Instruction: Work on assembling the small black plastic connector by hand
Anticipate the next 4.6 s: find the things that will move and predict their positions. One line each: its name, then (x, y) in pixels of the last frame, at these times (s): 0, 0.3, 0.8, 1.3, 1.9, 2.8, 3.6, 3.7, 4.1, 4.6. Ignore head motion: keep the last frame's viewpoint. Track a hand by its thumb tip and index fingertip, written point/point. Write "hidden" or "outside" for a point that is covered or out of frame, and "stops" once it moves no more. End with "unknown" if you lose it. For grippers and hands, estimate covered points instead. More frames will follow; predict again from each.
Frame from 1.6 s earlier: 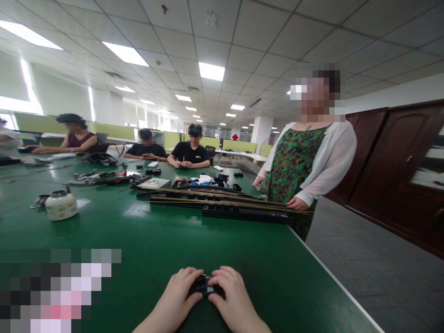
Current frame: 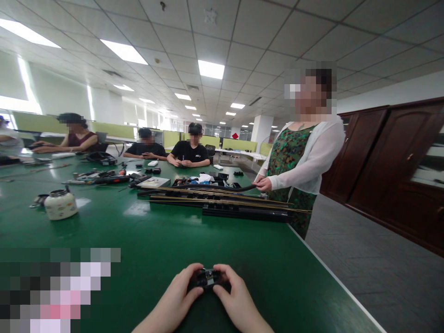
black plastic connector housing: (206, 278) (207, 276) (207, 275) (207, 275) (208, 274) (210, 270) (205, 276) stops
small gray metal clip: (210, 278) (210, 276) (209, 275) (208, 275) (210, 274) (212, 269) (208, 274) stops
left hand: (197, 290)/(203, 268) (198, 288)/(202, 264) (201, 286)/(203, 265) (199, 287)/(202, 266) (203, 283)/(202, 263) (193, 257)/(202, 258) (202, 259)/(211, 262) (202, 259)/(210, 264) stops

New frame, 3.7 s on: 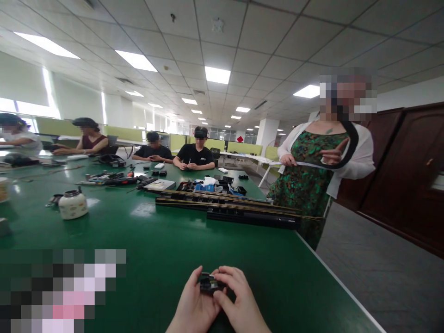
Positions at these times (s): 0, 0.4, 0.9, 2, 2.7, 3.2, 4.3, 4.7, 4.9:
small gray metal clip: (214, 281) (214, 280) (213, 281) (236, 264) (241, 262) (233, 267) (216, 287) stops
left hand: (207, 265)/(215, 271) (207, 267)/(214, 271) (206, 265)/(212, 272) (205, 265)/(213, 271) (202, 266)/(211, 270) (205, 266)/(212, 271) (208, 270)/(215, 273) (209, 289)/(212, 270) (204, 302)/(210, 274)
right hand: (217, 293)/(212, 278) (219, 294)/(211, 281) (219, 290)/(213, 280) (238, 267)/(238, 260) (246, 267)/(245, 259) (237, 270)/(234, 263) (221, 300)/(213, 282) (223, 296)/(219, 273) (223, 296)/(219, 275)

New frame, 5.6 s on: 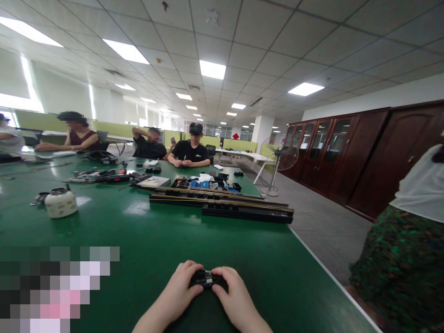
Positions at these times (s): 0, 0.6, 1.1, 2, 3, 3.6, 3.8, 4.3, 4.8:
small gray metal clip: (209, 278) (208, 278) (209, 278) (208, 277) (210, 277) (209, 278) (210, 277) (217, 266) (226, 257)
right hand: (218, 287)/(211, 274) (217, 286)/(213, 272) (217, 286)/(213, 272) (217, 286)/(212, 271) (217, 288)/(212, 270) (212, 288)/(208, 279) (213, 289)/(208, 280) (218, 270)/(217, 262) (227, 260)/(229, 253)

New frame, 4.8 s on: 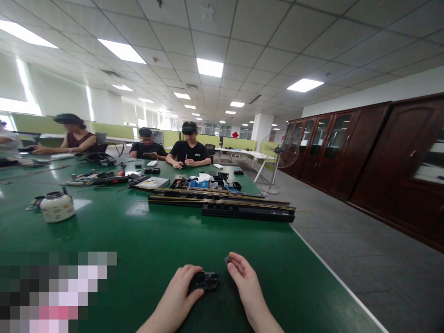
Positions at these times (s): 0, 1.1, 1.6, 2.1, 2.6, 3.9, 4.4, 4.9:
small gray metal clip: (227, 260) (232, 256) (233, 255) (233, 255) (220, 267) (209, 281) stops
right hand: (227, 263)/(229, 255) (235, 257)/(234, 252) (236, 257)/(234, 252) (235, 258)/(233, 253) (220, 270)/(220, 261) (218, 292)/(212, 272) (218, 291)/(211, 274) (217, 291)/(211, 276)

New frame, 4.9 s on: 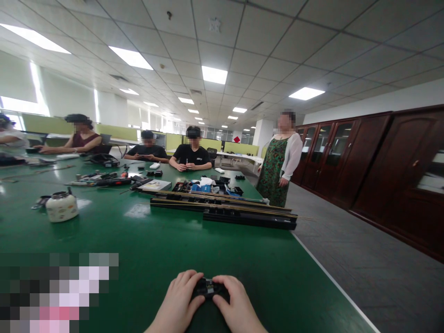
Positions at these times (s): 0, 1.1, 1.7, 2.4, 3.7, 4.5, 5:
small gray metal clip: (210, 288) (209, 288) (209, 288) (209, 290) (227, 269) (232, 267) (230, 266)
right hand: (219, 299)/(212, 282) (217, 299)/(211, 282) (217, 301)/(211, 282) (212, 304)/(208, 286) (227, 271)/(227, 265) (235, 265)/(232, 260) (232, 268)/(232, 262)

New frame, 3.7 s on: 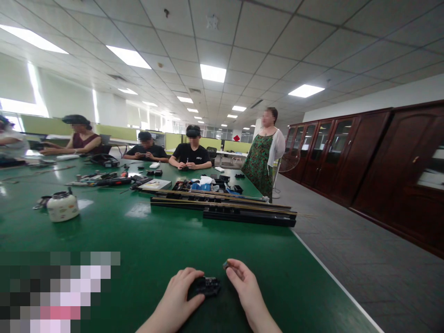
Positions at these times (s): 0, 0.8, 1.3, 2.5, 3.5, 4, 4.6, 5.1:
small gray metal clip: (226, 265) (231, 263) (229, 262) (209, 287) (209, 283) stops
right hand: (227, 268)/(227, 261) (235, 262)/(232, 256) (232, 264)/(232, 259) (211, 300)/(206, 288) (216, 291)/(213, 274) (217, 290)/(213, 272) (216, 285)/(213, 274) (215, 285)/(212, 275)

